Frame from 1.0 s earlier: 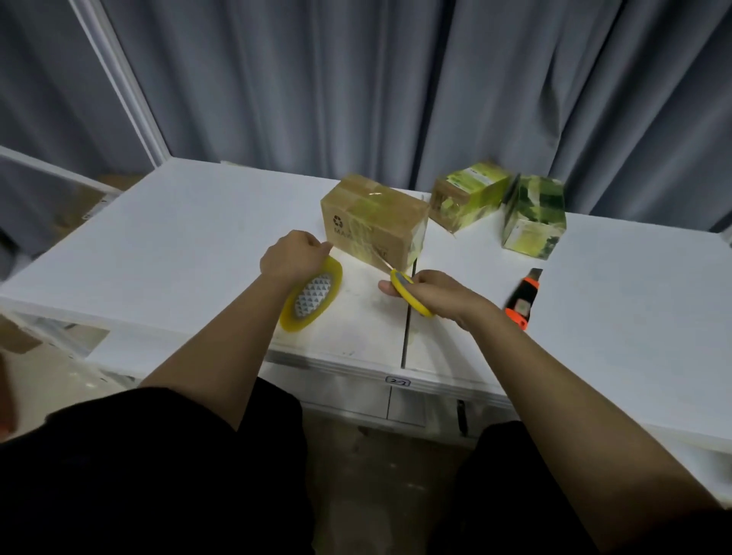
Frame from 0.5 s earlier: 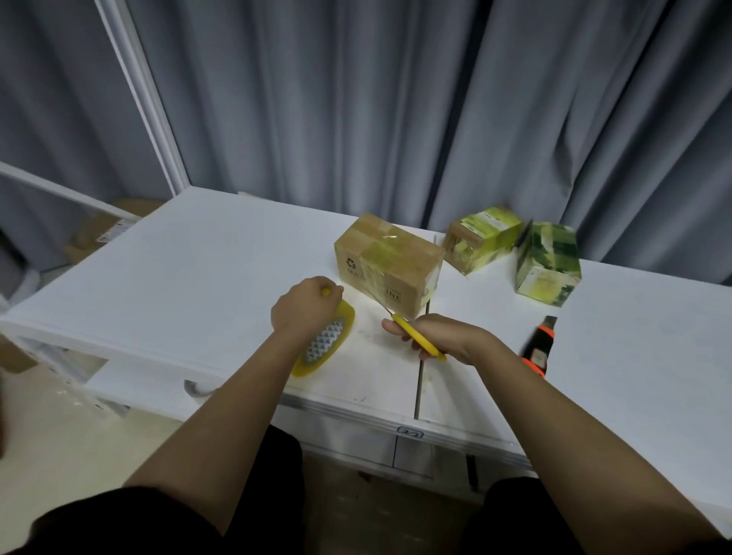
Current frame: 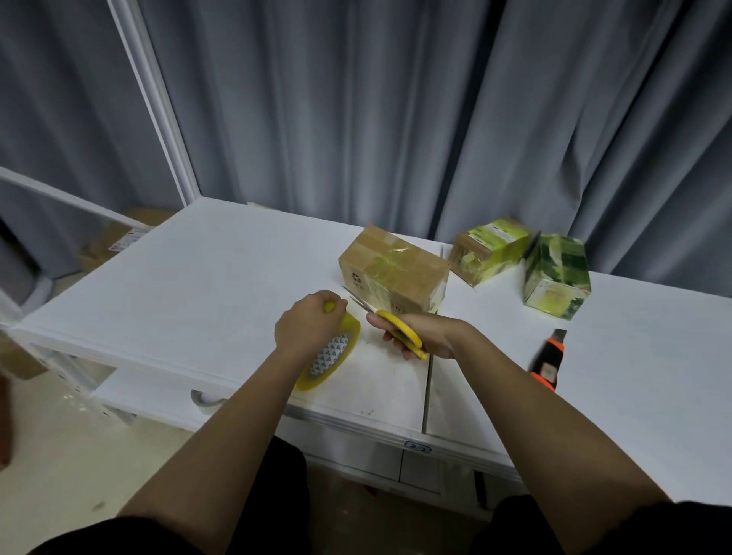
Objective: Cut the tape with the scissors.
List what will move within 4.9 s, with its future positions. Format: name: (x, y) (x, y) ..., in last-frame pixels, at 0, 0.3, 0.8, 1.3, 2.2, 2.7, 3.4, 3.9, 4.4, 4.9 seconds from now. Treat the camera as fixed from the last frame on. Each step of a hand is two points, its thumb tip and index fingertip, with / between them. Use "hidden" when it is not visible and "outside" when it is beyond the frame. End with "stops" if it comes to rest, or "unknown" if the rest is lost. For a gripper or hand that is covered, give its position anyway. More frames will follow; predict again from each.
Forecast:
yellow packing tape roll: (328, 352) (327, 352) (326, 351) (330, 350) (325, 350) (322, 356) (262, 302) (273, 312) stops
yellow-handled scissors: (391, 323) (392, 333) (408, 347) stops
left hand: (339, 294)/(334, 294) (336, 294)/(331, 293) (332, 293)/(328, 295) (339, 292)/(335, 296) (333, 294)/(331, 296) (333, 301)/(332, 299) (296, 323)/(282, 289) (297, 341)/(299, 302) (379, 236)/(362, 223) (362, 277)/(354, 254)
right hand: (367, 314)/(373, 330) (373, 335)/(409, 343) (414, 351)/(427, 352) (382, 258)/(379, 247) (388, 309)/(368, 280) (343, 308)/(342, 317) (325, 328)/(314, 322) (388, 317)/(375, 309) (399, 242)/(408, 231) (384, 275)/(395, 235)

